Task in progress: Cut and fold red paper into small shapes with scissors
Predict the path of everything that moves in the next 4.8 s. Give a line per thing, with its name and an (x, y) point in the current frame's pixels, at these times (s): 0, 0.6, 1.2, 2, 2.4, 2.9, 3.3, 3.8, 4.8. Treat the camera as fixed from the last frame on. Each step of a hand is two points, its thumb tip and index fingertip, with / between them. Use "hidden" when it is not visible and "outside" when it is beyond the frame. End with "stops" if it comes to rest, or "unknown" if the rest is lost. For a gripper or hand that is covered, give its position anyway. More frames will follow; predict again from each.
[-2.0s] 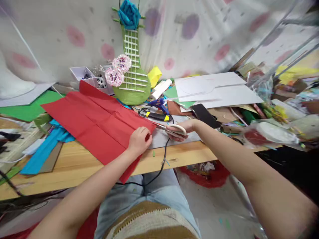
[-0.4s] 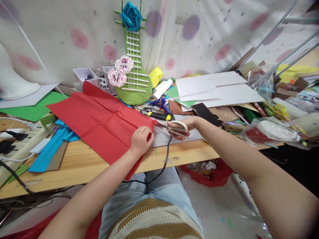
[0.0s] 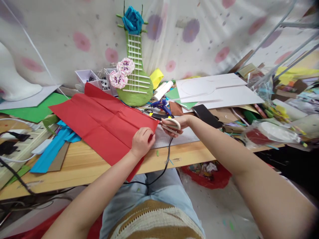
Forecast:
cream-handled scissors: (166, 123) (165, 123) (166, 123) (160, 120) (159, 120) (160, 121) (157, 119) stops
right hand: (161, 118)/(167, 133) (160, 120)/(168, 132) (160, 123)/(169, 129) (153, 119)/(162, 130) (153, 117)/(161, 129) (154, 118)/(162, 129) (150, 117)/(159, 129) (148, 118)/(158, 128) (150, 116)/(158, 127)

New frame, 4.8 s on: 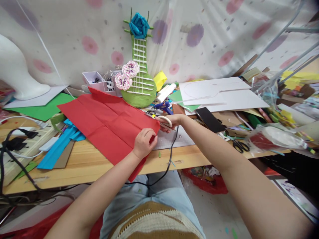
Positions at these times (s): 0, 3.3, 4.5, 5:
cream-handled scissors: (159, 119) (150, 116) stops
right hand: (153, 118)/(161, 128) (147, 125)/(152, 128) (147, 125)/(156, 129) unknown

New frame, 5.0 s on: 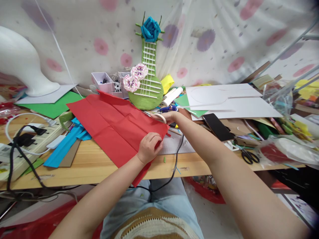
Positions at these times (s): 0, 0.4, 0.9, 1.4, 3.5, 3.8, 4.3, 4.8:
large red paper sheet: (121, 126) (120, 126) (122, 127) (123, 128) (138, 142) (137, 144) stops
cream-handled scissors: (158, 118) (158, 118) (157, 118) (158, 119) (159, 120) (161, 122) (163, 121) (165, 122)
left hand: (162, 142)/(162, 142) (162, 142)/(162, 142) (164, 142)/(163, 142) (137, 137)/(137, 127) (139, 165)/(139, 163) (141, 115)/(140, 115) (152, 118)/(152, 119) (151, 118)/(152, 118)

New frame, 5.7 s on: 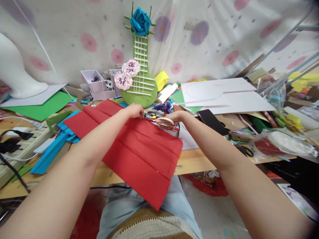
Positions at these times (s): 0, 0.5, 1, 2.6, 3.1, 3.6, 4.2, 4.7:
cream-handled scissors: (159, 121) (158, 121) hidden (158, 120) (158, 121) (160, 121) (156, 120) (153, 117)
left hand: (140, 117)/(142, 117) (140, 116)/(143, 116) (142, 114)/(143, 114) (141, 115)/(143, 115) (141, 114)/(142, 114) (140, 114)/(141, 114) (141, 112)/(141, 114) (141, 110)/(143, 112)

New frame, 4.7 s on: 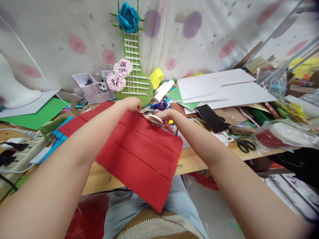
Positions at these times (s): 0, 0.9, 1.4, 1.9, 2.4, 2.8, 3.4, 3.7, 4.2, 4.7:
large red paper sheet: (130, 145) (130, 144) (132, 144) (131, 145) (131, 142) (141, 154) (143, 148) stops
cream-handled scissors: (150, 118) (148, 118) (150, 117) (146, 116) (146, 117) (151, 120) (153, 122) (153, 121) (152, 122) (155, 122)
left hand: (138, 111)/(140, 113) (137, 110)/(138, 111) (125, 125)/(124, 122) (108, 169)/(114, 158) (119, 163)/(117, 163) (140, 171)/(139, 168) (137, 119)/(138, 119) (141, 119)/(140, 120) (141, 119)/(139, 120) (143, 118)/(141, 118)
right hand: (149, 127)/(154, 127) (142, 121)/(152, 124) (148, 124)/(153, 125) (140, 121)/(149, 125) (140, 120)/(149, 125) (145, 125)/(155, 128) (147, 128)/(156, 130) (148, 128)/(157, 128) (147, 127)/(157, 128) (149, 126)/(159, 129)

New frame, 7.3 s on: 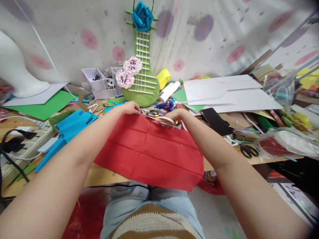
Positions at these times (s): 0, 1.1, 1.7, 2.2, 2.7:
cream-handled scissors: (159, 120) (150, 117) stops
left hand: (139, 114)/(139, 114) (132, 112)/(133, 113) stops
right hand: (157, 128)/(162, 127) (150, 128)/(153, 126) (152, 126)/(152, 125) (145, 122)/(152, 123) (147, 125)/(154, 124)

